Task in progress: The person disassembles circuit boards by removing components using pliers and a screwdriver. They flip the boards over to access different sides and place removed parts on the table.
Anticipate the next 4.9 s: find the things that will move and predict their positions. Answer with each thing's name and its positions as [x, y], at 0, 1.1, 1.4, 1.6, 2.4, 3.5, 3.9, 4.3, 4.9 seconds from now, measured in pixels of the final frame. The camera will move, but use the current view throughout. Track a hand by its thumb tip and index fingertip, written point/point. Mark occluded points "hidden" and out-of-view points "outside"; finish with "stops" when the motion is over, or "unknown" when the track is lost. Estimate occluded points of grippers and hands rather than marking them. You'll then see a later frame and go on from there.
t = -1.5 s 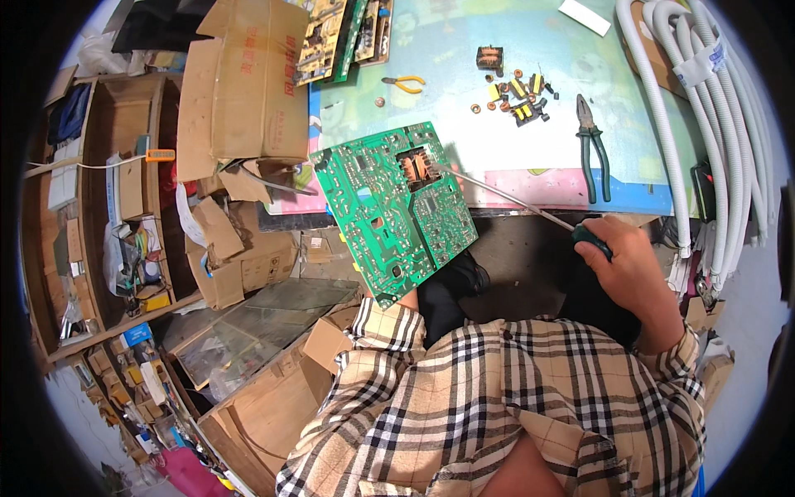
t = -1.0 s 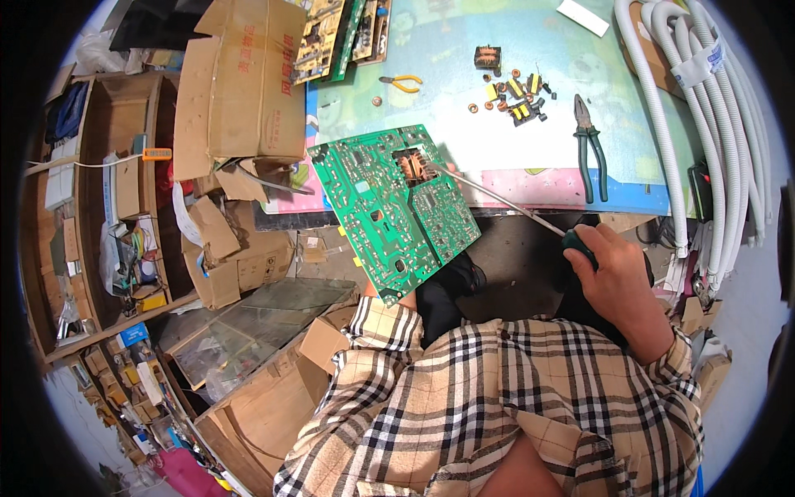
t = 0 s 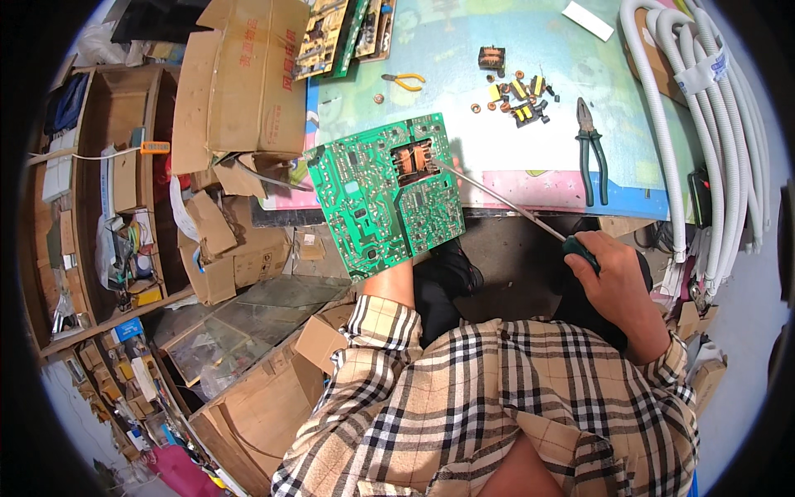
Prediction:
green circuit board with copper transformer: [386, 195] [392, 194] [390, 193] [390, 191] [397, 189] [280, 245] [287, 209] [310, 208] [298, 228]
green-handled screwdriver: [524, 214] [500, 220] [496, 220] [492, 219] [640, 127] [619, 143] [595, 121] stops
small copper ring coil: [379, 98] [379, 98] [379, 98] [379, 98] [379, 98] [379, 98] [379, 98] [398, 92] hidden
left hand: [373, 161]/[417, 146] [381, 159]/[442, 152] [380, 158]/[444, 152] [380, 159]/[441, 152] [390, 152]/[455, 159] [269, 220]/[293, 194] [268, 170]/[312, 149] [296, 170]/[336, 148] [278, 192]/[321, 163]
right hand: [573, 259]/[581, 240] [557, 263]/[564, 242] [555, 260]/[562, 240] [552, 258]/[558, 239] [638, 167]/[646, 166] [624, 182]/[640, 179] [587, 134]/[592, 115] [410, 101]/[405, 89] [518, 83]/[516, 72]

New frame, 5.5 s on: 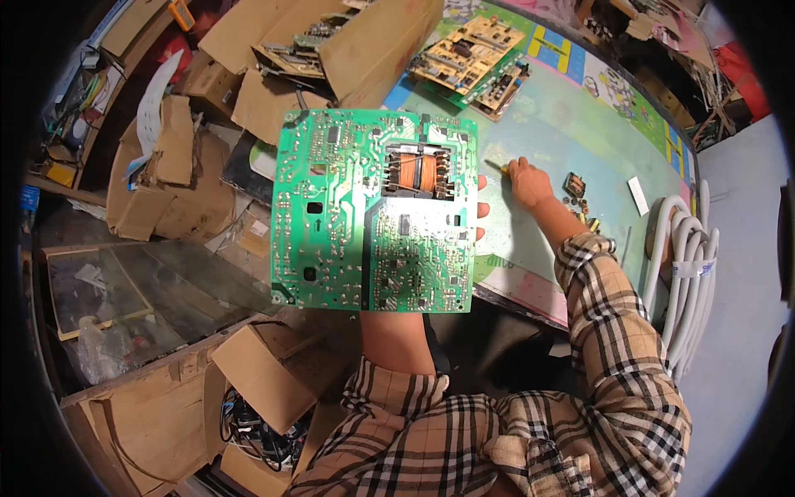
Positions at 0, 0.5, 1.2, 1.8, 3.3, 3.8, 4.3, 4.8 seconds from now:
green circuit board with copper transformer: [374, 210] [429, 205] [461, 236] [457, 295] [470, 274] [458, 264] [455, 251] [449, 247]
yellow-handled cutting pliers: [501, 169] [588, 224] [602, 262] [608, 331] [548, 295] [534, 288] [516, 275] [510, 275]
left hand: [382, 159]/[456, 157] [432, 161]/[486, 163] [479, 194]/[523, 194] [462, 263]/[508, 268] [484, 269]/[502, 268] [463, 261]/[488, 248] [467, 249]/[485, 259] [459, 250]/[474, 244]
right hand: [509, 172]/[510, 168] [553, 217]/[544, 213] [546, 241]/[542, 241] [558, 291]/[547, 284] [510, 276]/[518, 266] [507, 275]/[508, 260] [486, 263]/[491, 261] [476, 274]/[490, 261]

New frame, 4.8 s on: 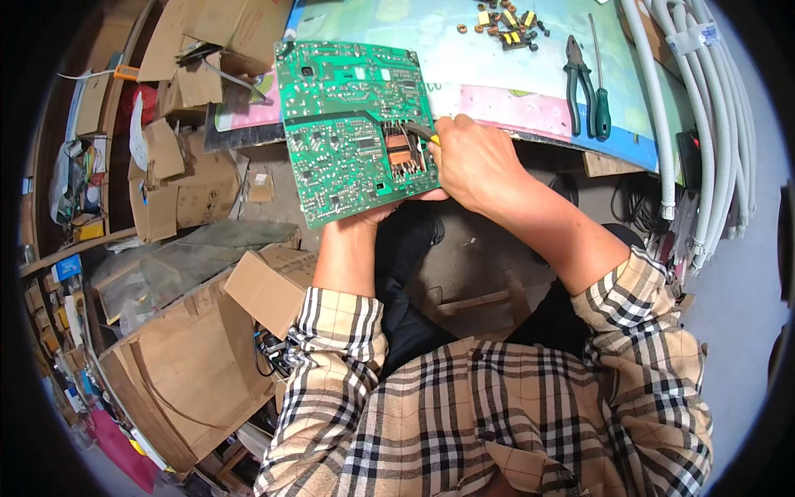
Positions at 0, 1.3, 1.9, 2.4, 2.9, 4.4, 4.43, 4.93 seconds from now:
green circuit board with copper transformer: [356, 128] [350, 120] [362, 119] [341, 117] [349, 120] [367, 119] stops
left hand: [363, 126]/[407, 117] [330, 122]/[409, 112] [355, 124]/[424, 136] [342, 117]/[413, 118] [359, 122]/[420, 131] [366, 125]/[417, 139] [365, 126]/[416, 141] [376, 127]/[413, 140]
right hand: [435, 158]/[454, 139] [417, 156]/[433, 174] [435, 154]/[451, 154] [430, 138]/[441, 155] [449, 144]/[458, 137] [418, 150]/[433, 161] [416, 151]/[431, 163] [419, 154]/[434, 167]

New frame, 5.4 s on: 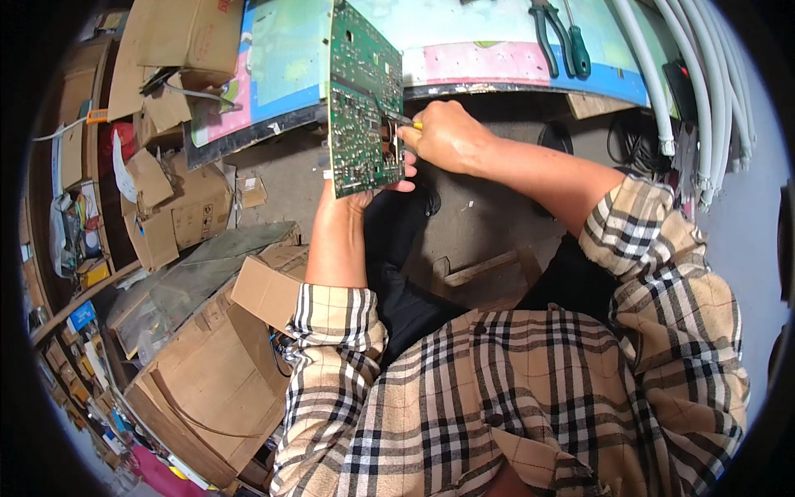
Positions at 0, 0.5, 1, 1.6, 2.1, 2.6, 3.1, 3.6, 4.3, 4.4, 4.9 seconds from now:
green circuit board with copper transformer: [365, 102] [359, 108] [347, 111] [336, 116] [339, 114] [340, 114] [340, 115] [344, 112] [343, 112] [344, 111] [333, 118]
yellow-handled cutting pliers: [412, 123] [416, 123] [404, 128] [408, 117] [404, 117] [402, 118] [399, 118] [401, 117] [400, 114] [400, 114] [413, 107]
left hand: [367, 117]/[399, 130] [367, 119]/[409, 138] [355, 114]/[408, 130] [331, 111]/[398, 111] [344, 114]/[389, 106] [352, 111]/[392, 105] [363, 112]/[391, 104] [370, 112]/[397, 109] [356, 112]/[393, 109] [346, 114]/[395, 107] [336, 108]/[405, 111]
right hand: [406, 135]/[420, 149] [415, 133]/[437, 138] [396, 142]/[413, 161] [432, 138]/[433, 115] [428, 142]/[432, 116] [426, 139]/[430, 119] [426, 144]/[430, 123] [427, 148]/[431, 124] [429, 134]/[432, 123] [431, 138]/[435, 127] [435, 133]/[440, 119]

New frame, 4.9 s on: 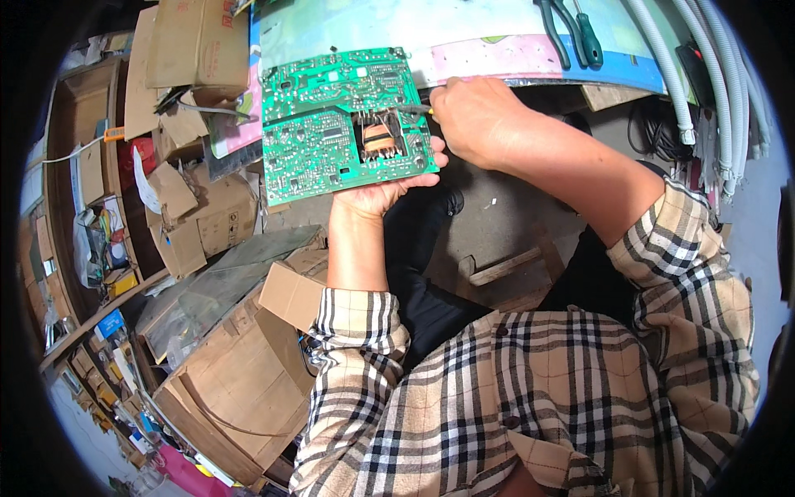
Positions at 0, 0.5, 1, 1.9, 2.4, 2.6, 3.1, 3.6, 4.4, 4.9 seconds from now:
green circuit board with copper transformer: [347, 125] [349, 124] [340, 126] [342, 126] [349, 124] [357, 115] [374, 115] [419, 98] [430, 97] [446, 86]
yellow-handled cutting pliers: [425, 109] [413, 116] [404, 115] [396, 114] [399, 114] [400, 108] [412, 113] hidden hidden hidden
left hand: [349, 115]/[417, 114] [341, 121]/[400, 106] [347, 123]/[399, 107] [369, 124]/[380, 119] [394, 120]/[406, 121] [384, 110]/[404, 116] [359, 114]/[390, 121] [377, 111]/[395, 111] [382, 105]/[401, 114] [394, 106]/[413, 116]
right hand: [449, 134]/[453, 120] [448, 133]/[443, 109] [440, 153]/[437, 117] [434, 130]/[436, 114] [427, 119]/[428, 94] [418, 128]/[429, 110] [424, 121]/[430, 116] [414, 117]/[418, 99] [424, 134]/[424, 122] [430, 139]/[435, 139]

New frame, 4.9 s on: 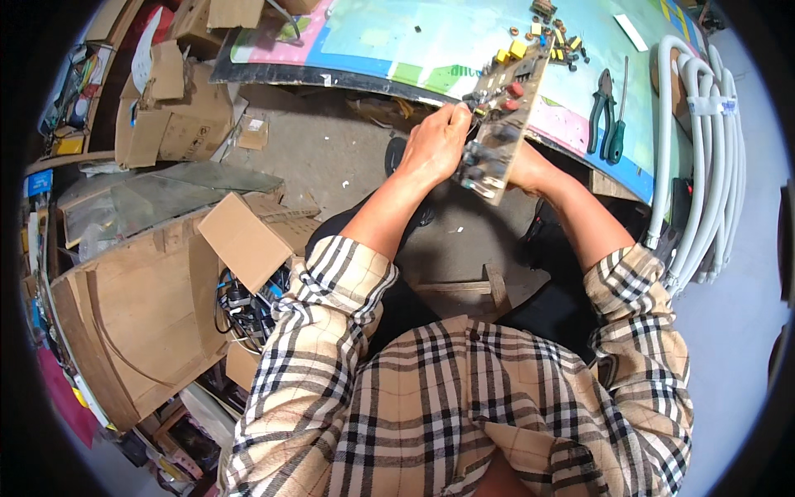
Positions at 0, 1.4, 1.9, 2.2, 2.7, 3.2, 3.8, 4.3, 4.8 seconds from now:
green circuit board with copper transformer: [507, 117] [511, 107] [498, 102] [500, 104] [520, 107] [515, 95] [423, 84] [431, 85] [444, 103]
yellow-handled cutting pliers: hidden hidden hidden hidden hidden hidden [489, 123] [474, 126] [473, 128]
left hand: [461, 107]/[460, 123] [460, 100]/[460, 114] [449, 99]/[449, 115] [454, 95]/[455, 112] [461, 97]/[463, 113] [449, 89]/[459, 105] [448, 96]/[481, 129] [439, 94]/[467, 113] [429, 93]/[449, 107]
right hand: [472, 150]/[472, 152] [490, 146]/[486, 126] [488, 132]/[488, 115] [479, 140]/[495, 159] [488, 147]/[489, 136] [488, 149]/[490, 138] [491, 133]/[497, 134] [471, 140]/[484, 157] [475, 146]/[485, 151]

